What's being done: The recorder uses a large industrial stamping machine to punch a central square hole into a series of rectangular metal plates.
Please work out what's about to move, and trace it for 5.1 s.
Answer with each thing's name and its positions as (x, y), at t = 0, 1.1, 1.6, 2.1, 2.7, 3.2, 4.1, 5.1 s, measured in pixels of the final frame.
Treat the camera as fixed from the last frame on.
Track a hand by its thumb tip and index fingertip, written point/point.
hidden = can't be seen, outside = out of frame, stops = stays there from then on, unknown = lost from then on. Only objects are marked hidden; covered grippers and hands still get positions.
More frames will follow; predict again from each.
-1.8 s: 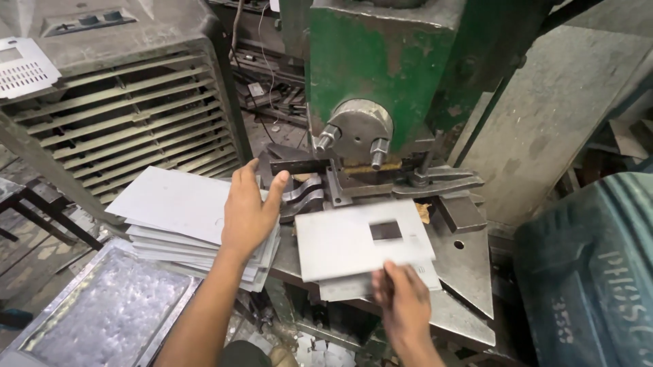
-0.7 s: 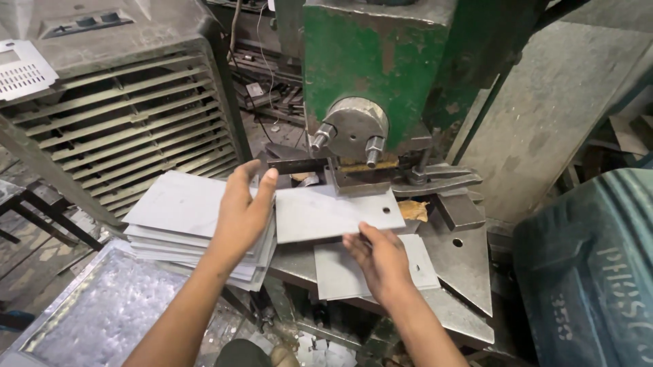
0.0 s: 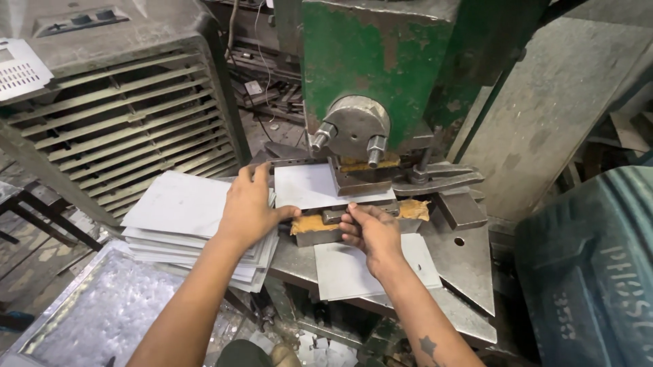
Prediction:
grey rectangular metal plate: (329, 187) (332, 186) (331, 185) (332, 185) (334, 183) (337, 186) (375, 266) (373, 267)
grey rectangular metal plate: (192, 207) (192, 207) (192, 207) (192, 207) (192, 207) (192, 207) (207, 208) (319, 225)
left hand: (301, 217)/(265, 166) (303, 214)/(268, 163) (299, 210)/(265, 163) (298, 211)/(263, 163) (300, 209)/(263, 162) (308, 200)/(268, 163) (221, 148)/(213, 146) (277, 179)/(280, 174)
right hand: (354, 206)/(352, 210) (370, 202)/(368, 208) (369, 201)/(368, 211) (368, 201)/(367, 210) (370, 199)/(368, 209) (375, 199)/(368, 203) (416, 282)/(409, 285) (348, 238)/(343, 239)

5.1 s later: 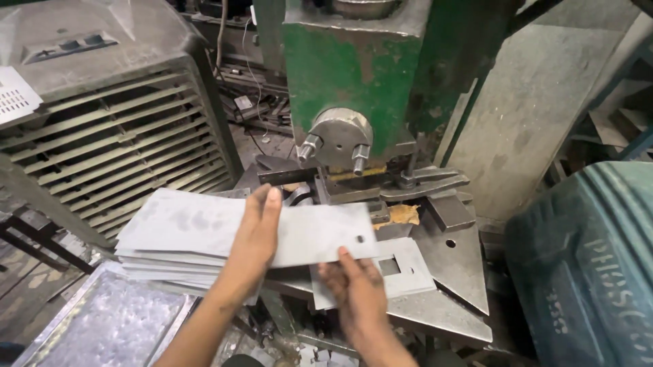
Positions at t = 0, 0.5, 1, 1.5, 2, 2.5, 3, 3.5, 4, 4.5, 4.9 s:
grey rectangular metal plate: (314, 234) (335, 200) (330, 200) (324, 195) (324, 196) (324, 195) (324, 195) (326, 193) (325, 194) (371, 264) (370, 263)
grey rectangular metal plate: (188, 223) (188, 223) (188, 223) (188, 223) (188, 223) (188, 223) (188, 223) (188, 223) (188, 223) (188, 223) (203, 222)
left hand: (271, 192)/(274, 187) (271, 200)/(252, 181) (287, 214)/(262, 188) (286, 210)/(262, 185) (300, 222)/(265, 184) (301, 221)/(260, 185) (301, 220)/(260, 186) (301, 219)/(262, 179) (299, 207)/(257, 176) (286, 190)/(250, 173) (203, 164)/(199, 165)
right hand: (343, 246)/(338, 247) (363, 216)/(364, 219) (358, 221)/(357, 220) (357, 210)/(357, 218) (357, 211)/(358, 221) (358, 210)/(359, 221) (358, 210)/(360, 223) (359, 212)/(359, 222) (347, 209)/(345, 213) (392, 285)/(386, 292) (392, 285)/(386, 297)

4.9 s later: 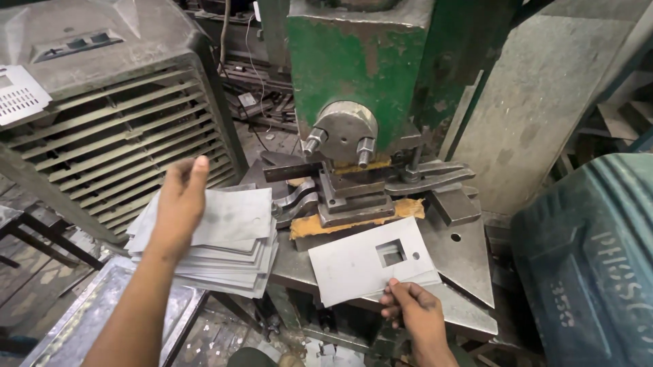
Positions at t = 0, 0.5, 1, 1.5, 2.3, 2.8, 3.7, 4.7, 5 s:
grey rectangular metal plate: (371, 260) (370, 274) stops
grey rectangular metal plate: (204, 219) (205, 219) (331, 248) (330, 195) (320, 193) stops
left hand: (204, 161)/(200, 163) (223, 176)/(213, 179) (272, 191)/(276, 191) (263, 192)/(250, 180) (268, 197)/(247, 183) (283, 212)/(254, 183) (288, 218)/(254, 184) (293, 214)/(252, 181) (292, 210)/(250, 181)
right hand: (394, 281)/(387, 293) (345, 297)/(339, 302) (344, 253)/(338, 244) (351, 218)/(343, 221) (345, 208)/(342, 218) (358, 207)/(355, 214) (362, 205)/(363, 213) (362, 211)/(360, 215) (356, 205)/(354, 209)

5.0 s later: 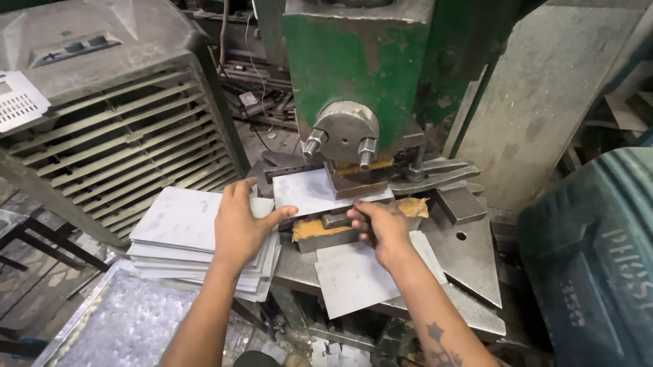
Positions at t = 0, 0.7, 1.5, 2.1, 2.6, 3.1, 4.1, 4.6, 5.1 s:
grey rectangular metal plate: (328, 191) (340, 208) (380, 269) (370, 270) stops
grey rectangular metal plate: (196, 220) (196, 220) (204, 219) (335, 235) (303, 225) (227, 140) (352, 236) (328, 191) (329, 189)
grey rectangular metal plate: hidden hidden hidden hidden hidden hidden (205, 212) (181, 225) (185, 225)
left hand: (295, 209)/(252, 180) (289, 200)/(249, 179) (220, 174)/(210, 173) (262, 186)/(260, 178) (254, 172)/(267, 162) (213, 148)/(210, 123) (215, 219)/(201, 194) (244, 220)/(217, 189) (304, 220)/(268, 176)
right hand: (360, 203)/(358, 207) (367, 222)/(364, 228) (358, 290)/(357, 302) (373, 253)/(377, 261) (315, 247)/(313, 245) (227, 201)/(220, 202) (392, 252)/(391, 257) (368, 211)/(365, 210) (366, 204)/(367, 211)

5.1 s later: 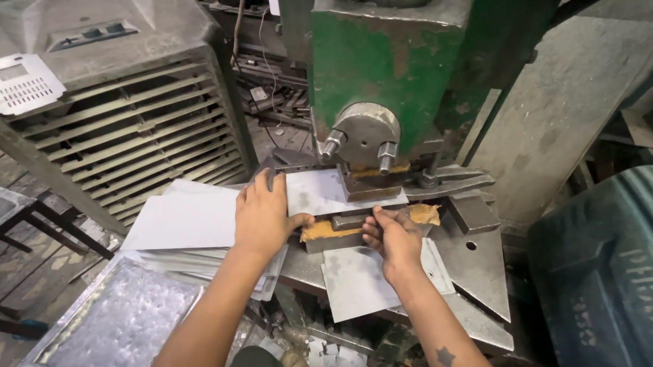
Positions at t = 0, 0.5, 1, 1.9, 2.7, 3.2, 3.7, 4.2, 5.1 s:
grey rectangular metal plate: (341, 191) (340, 189) (341, 190) (344, 192) (387, 264) (383, 274) stops
grey rectangular metal plate: (192, 222) (192, 222) (192, 222) (192, 222) (192, 222) (274, 232) (346, 207) (337, 190) (342, 188)
left hand: (313, 221)/(279, 174) (315, 218)/(270, 174) (315, 217)/(271, 174) (316, 203)/(265, 166) (290, 172)/(253, 160) (272, 170)/(267, 169) (264, 170)/(257, 167) (305, 211)/(265, 169) (306, 212)/(268, 177)
right hand: (377, 208)/(377, 214) (378, 208)/(377, 215) (378, 209)/(376, 214) (383, 216)/(377, 213) (412, 283)/(408, 292) (338, 280)/(332, 278) (363, 219)/(361, 224) (364, 207)/(361, 216) (370, 205)/(364, 214)

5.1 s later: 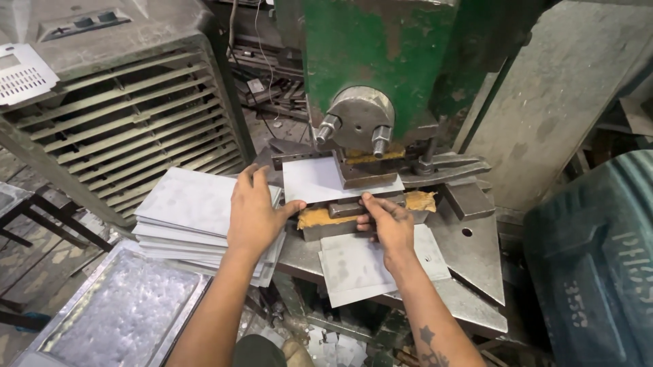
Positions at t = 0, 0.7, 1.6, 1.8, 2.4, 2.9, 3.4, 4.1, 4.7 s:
grey rectangular metal plate: (339, 178) (340, 179) (378, 252) (381, 258) stops
grey rectangular metal plate: (203, 201) (203, 201) (203, 201) (203, 201) (315, 231) (340, 190) (339, 179) stops
left hand: (304, 203)/(265, 169) (305, 202)/(261, 167) (282, 176)/(252, 163) (267, 166)/(249, 162) (295, 167)/(298, 171) (252, 171)/(244, 169) (252, 172)/(242, 167) (301, 211)/(264, 165) (300, 208)/(260, 168)
right hand: (367, 196)/(361, 204) (367, 195)/(362, 205) (404, 277)/(401, 281) (408, 282)/(401, 286) (345, 256)/(339, 253) (362, 205)/(362, 205) (357, 196)/(356, 201) (369, 199)/(369, 206) (368, 198)/(368, 206)

